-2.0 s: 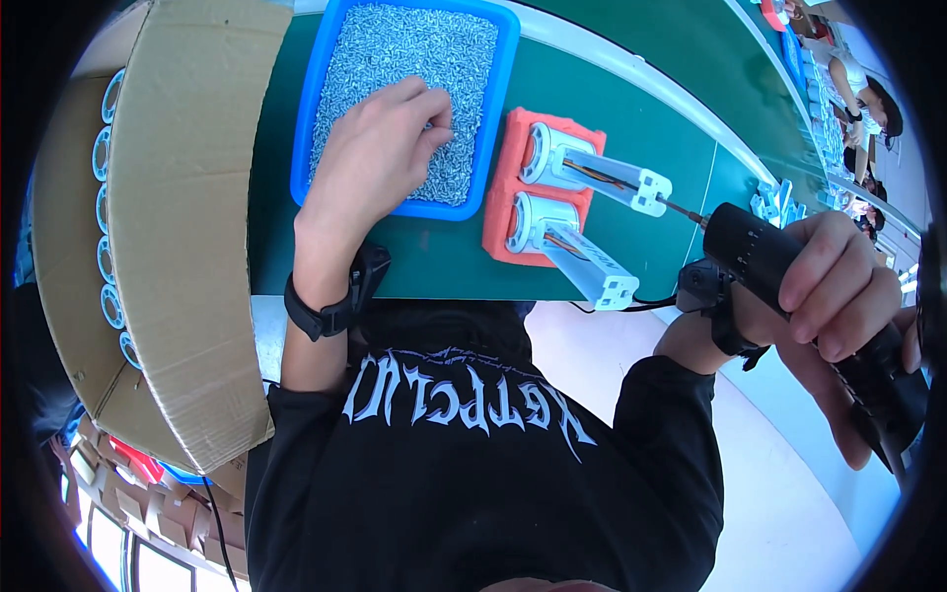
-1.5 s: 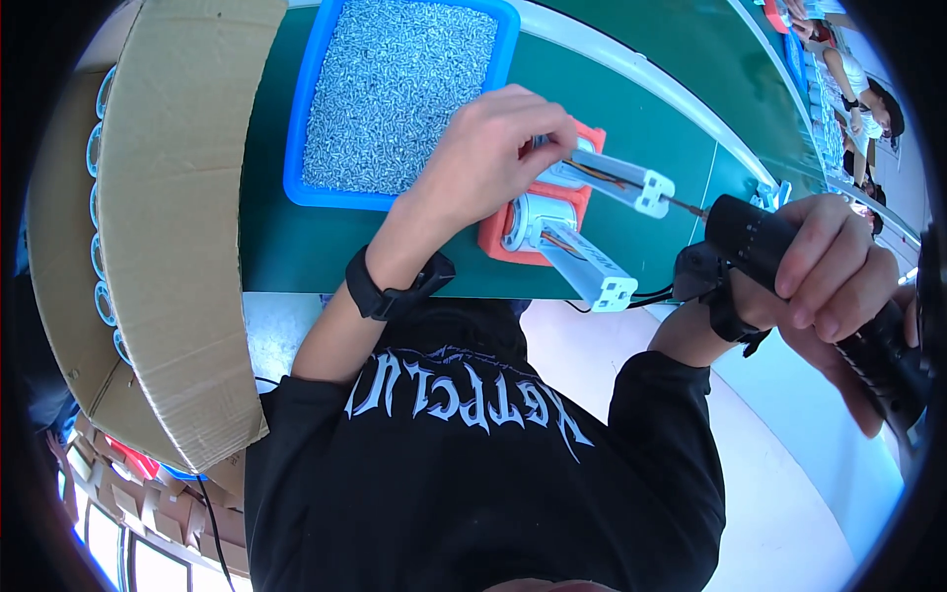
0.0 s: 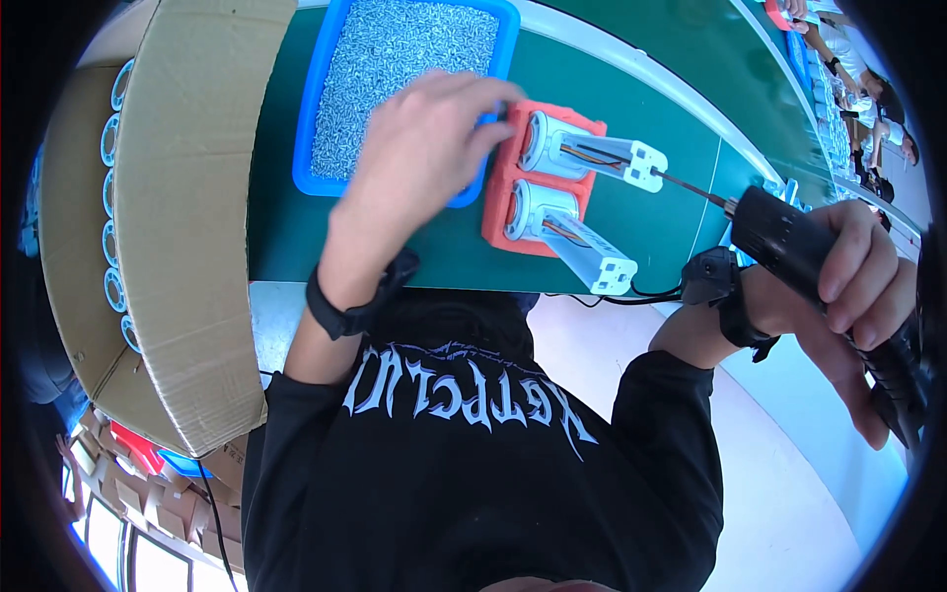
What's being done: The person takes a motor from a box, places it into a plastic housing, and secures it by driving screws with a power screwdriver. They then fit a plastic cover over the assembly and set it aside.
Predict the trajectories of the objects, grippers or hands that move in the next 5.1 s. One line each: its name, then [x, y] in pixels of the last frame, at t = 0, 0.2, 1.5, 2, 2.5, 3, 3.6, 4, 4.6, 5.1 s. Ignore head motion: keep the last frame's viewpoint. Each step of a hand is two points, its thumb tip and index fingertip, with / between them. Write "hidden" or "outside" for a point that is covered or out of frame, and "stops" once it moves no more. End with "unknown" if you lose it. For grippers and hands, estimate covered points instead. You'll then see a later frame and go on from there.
black power screwdriver: [829, 284] [814, 267] [807, 241] [820, 265] [823, 270] [798, 279] [792, 294] [786, 296] [858, 263] [600, 138]
assembled motor and housing: [589, 152] [589, 152] [589, 152] [589, 152] [589, 152] [588, 171] [591, 172] [590, 172] [585, 165] [596, 154]
assembled motor and housing: [570, 237] [570, 237] [570, 237] [570, 237] [570, 237] [570, 237] [570, 237] [570, 237] [570, 237] [574, 209]
left hand: [504, 131]/[514, 117] [442, 132]/[442, 121] [547, 143]/[554, 135] [551, 163]/[564, 157] [555, 166]/[569, 158] [550, 186]/[572, 142] [549, 182]/[569, 140] [549, 177]/[571, 137] [555, 167]/[564, 127] [553, 209]/[565, 164]
right hand: [858, 449]/[891, 357] [828, 478]/[858, 367] [859, 427]/[859, 318] [870, 409]/[885, 329] [867, 428]/[875, 346] [841, 439]/[838, 336] [837, 443]/[884, 367] [818, 451]/[867, 378] unknown

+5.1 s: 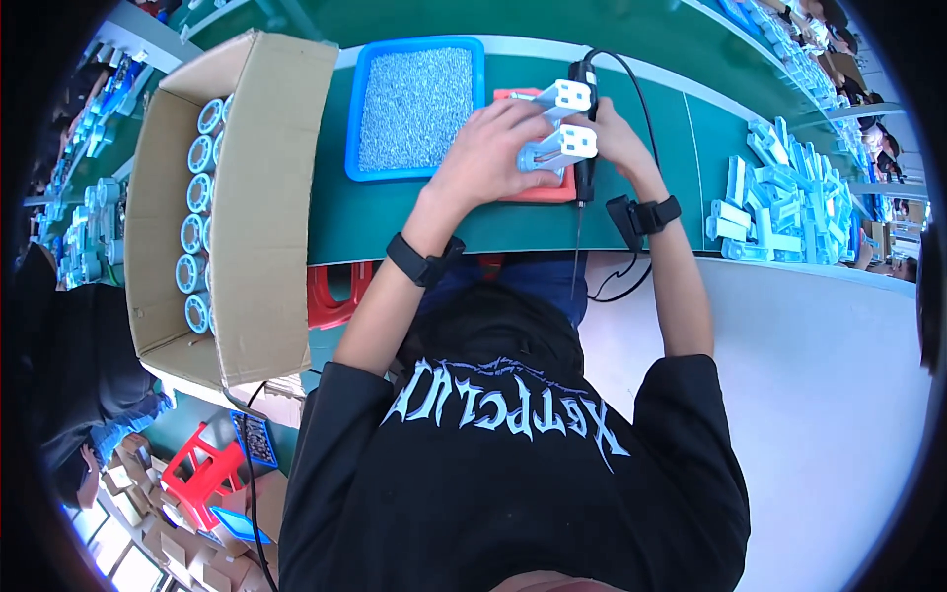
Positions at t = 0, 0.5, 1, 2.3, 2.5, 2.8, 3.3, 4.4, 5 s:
assembled motor and housing: [550, 104] outside outside hidden hidden hidden hidden hidden hidden
assembled motor and housing: [552, 151] outside outside hidden hidden hidden hidden hidden hidden
left hand: [548, 173]/[543, 131] outside outside [421, 419]/[434, 332] [142, 399]/[121, 363] [119, 187]/[115, 190] [248, 95]/[244, 82] unknown
right hand: [562, 115]/[588, 107] [554, 161]/[553, 126] [620, 173]/[626, 137] [231, 97]/[225, 82] [218, 117]/[211, 110] [268, 79]/[260, 69] [289, 101]/[261, 93] unknown

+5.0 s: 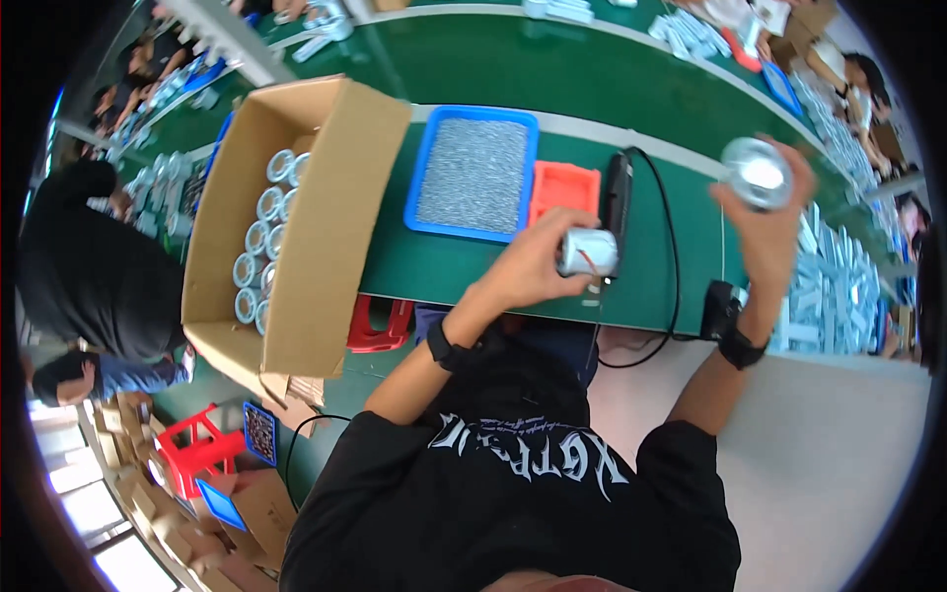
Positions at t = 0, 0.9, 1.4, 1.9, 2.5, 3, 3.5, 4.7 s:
cylindrical motor with wires: [589, 252] [570, 233] stops
cylindrical motor with wires: [758, 173] [577, 173] [579, 179] [579, 179] [579, 179] [579, 179] [564, 176] [559, 181]
long pale blue plastic housing: hidden hidden hidden [732, 221] [644, 127] [606, 112] [586, 149] [570, 152]
left hand: [595, 284]/[602, 234] [559, 262]/[567, 222] [557, 255]/[563, 218] [544, 201]/[545, 177] [583, 187]/[589, 180] [579, 189]/[590, 181] [565, 210]/[572, 172] [567, 204]/[568, 173]
right hand: [723, 196]/[762, 149] [577, 209]/[568, 167] [747, 201]/[764, 188] [728, 212]/[738, 217] [678, 158]/[666, 132] [623, 188]/[632, 141] [575, 204]/[584, 175] [571, 200]/[584, 173]

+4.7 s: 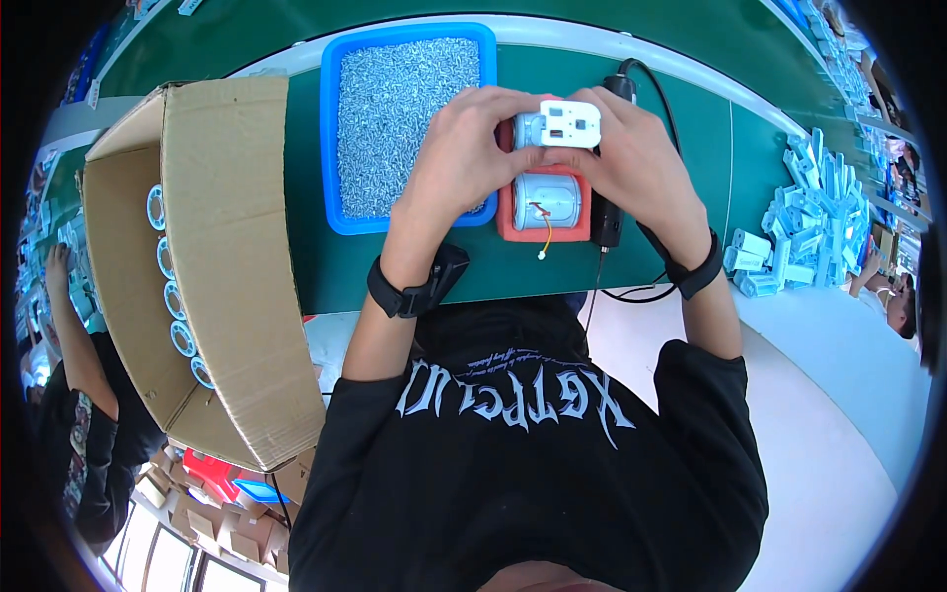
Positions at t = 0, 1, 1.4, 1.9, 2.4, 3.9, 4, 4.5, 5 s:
long pale blue plastic housing: [562, 126] [549, 124] [585, 120] stops
long pale blue plastic housing: hidden hidden hidden [755, 249] [712, 173] [707, 219] [669, 228] [684, 211] [638, 239]
short pale blue plastic cover: hidden hidden hidden hidden [733, 165] hidden hidden hidden [714, 192]
left hand: [539, 152]/[536, 107] [543, 165]/[531, 111] [533, 158]/[522, 109] [534, 153]/[524, 99] [496, 216]/[507, 178] [550, 229]/[573, 212] [552, 226]/[572, 208] [569, 207]/[578, 190] [562, 215]/[579, 195]
right hand: [548, 155]/[563, 111] [547, 158]/[561, 108] [549, 148]/[562, 111] [727, 196]/[749, 204] [679, 145]/[704, 132] [709, 250]/[694, 156] [665, 250]/[679, 155] [686, 267]/[671, 168] [592, 254]/[618, 191]

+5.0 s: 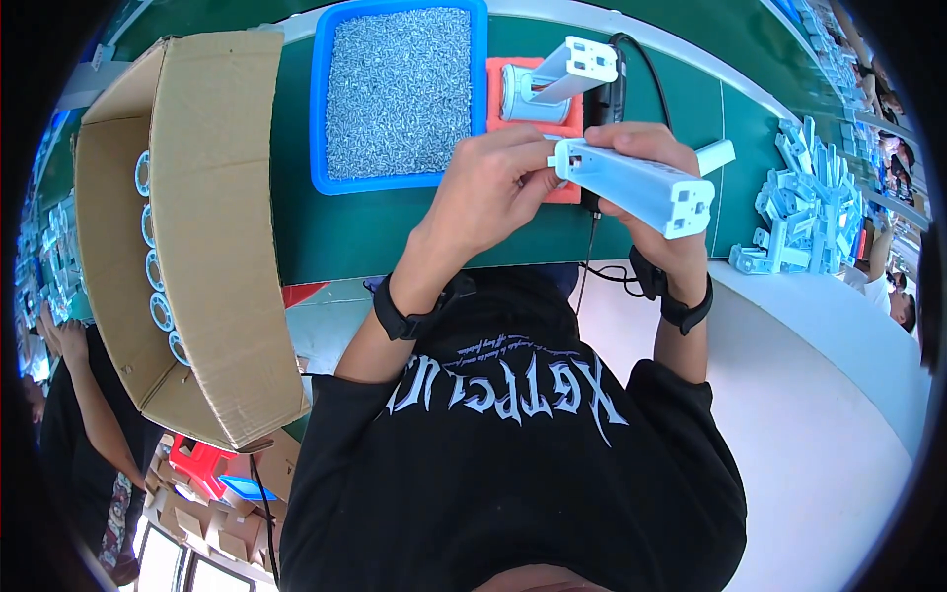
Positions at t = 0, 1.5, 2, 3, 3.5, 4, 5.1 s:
black power screwdriver: [601, 115] [601, 115] [601, 115] [784, 200] [825, 229] [864, 265] [861, 254]
cylindrical motor with wires: hidden [516, 161] [518, 154] [533, 152] stops
long pale blue plastic housing: [633, 184] [540, 175] [509, 186] [583, 173] stops
left hand: [553, 173]/[571, 152] [532, 193]/[527, 142] [528, 189]/[524, 140] [436, 139]/[435, 134] [451, 135]/[459, 123] [541, 178]/[550, 166] [554, 181]/[562, 163]
right hand: [586, 205]/[611, 136] [566, 182]/[552, 146] [558, 186]/[545, 151] [820, 211]/[816, 146] unknown

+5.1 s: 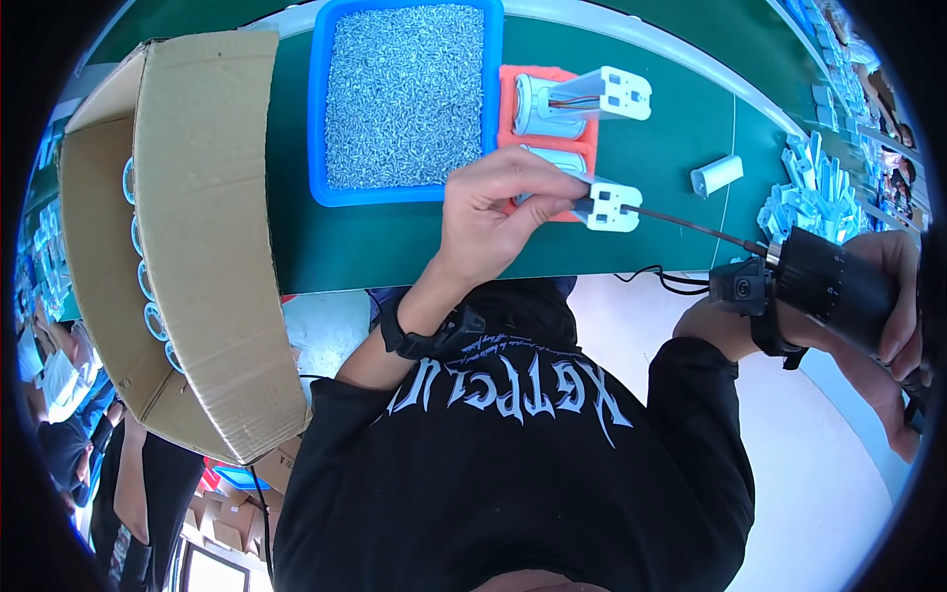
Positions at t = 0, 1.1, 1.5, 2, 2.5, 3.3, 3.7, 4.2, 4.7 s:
black power screwdriver: [866, 308] [803, 318] [805, 310] [819, 284] [849, 318] [807, 317] [805, 310] [798, 290] [850, 311]
left hand: [567, 201]/[578, 183] [445, 140]/[449, 135] [546, 185]/[552, 172] [548, 185]/[551, 166] [554, 193]/[564, 182] [448, 151]/[448, 140] [448, 131]/[443, 123] [541, 172]/[544, 161] [543, 179]/[552, 170]

